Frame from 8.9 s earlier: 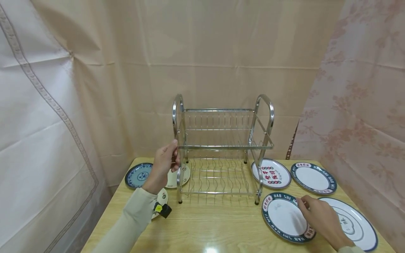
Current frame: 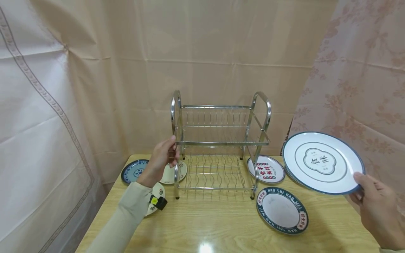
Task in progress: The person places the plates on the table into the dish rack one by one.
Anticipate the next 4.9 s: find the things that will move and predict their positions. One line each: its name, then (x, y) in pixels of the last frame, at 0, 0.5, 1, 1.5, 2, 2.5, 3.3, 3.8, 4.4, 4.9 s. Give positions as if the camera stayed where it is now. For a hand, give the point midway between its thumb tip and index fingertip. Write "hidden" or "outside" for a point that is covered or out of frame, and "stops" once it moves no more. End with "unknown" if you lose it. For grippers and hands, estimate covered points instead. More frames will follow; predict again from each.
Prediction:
white plate with thin blue rim and flower-shaped emblem: (322, 162) (322, 157) (317, 152) (311, 148) (307, 141) (300, 136) (295, 130) (288, 124) (281, 119) (277, 112)
right hand: (352, 178) (353, 169) unknown

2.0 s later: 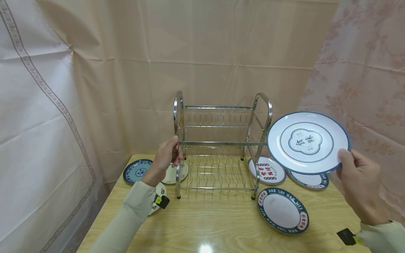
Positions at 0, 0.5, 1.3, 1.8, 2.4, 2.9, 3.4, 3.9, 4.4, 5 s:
white plate with thin blue rim and flower-shaped emblem: (308, 142) (301, 137) (296, 131) (289, 125) (282, 120) (278, 113) (272, 112) (267, 112) (261, 114) (258, 114)
right hand: (341, 158) (334, 152) (325, 143) (319, 138) (310, 130) (302, 121) (293, 119) (282, 118) (273, 119) (267, 118)

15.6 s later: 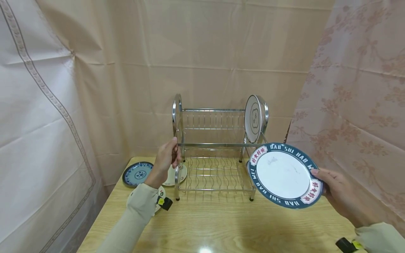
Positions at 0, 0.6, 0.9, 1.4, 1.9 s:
white plate with teal lettered rim: (285, 175) (282, 172) (281, 167) (279, 161) (277, 159)
right hand: (309, 174) (306, 171) (306, 168) (306, 163) (304, 159)

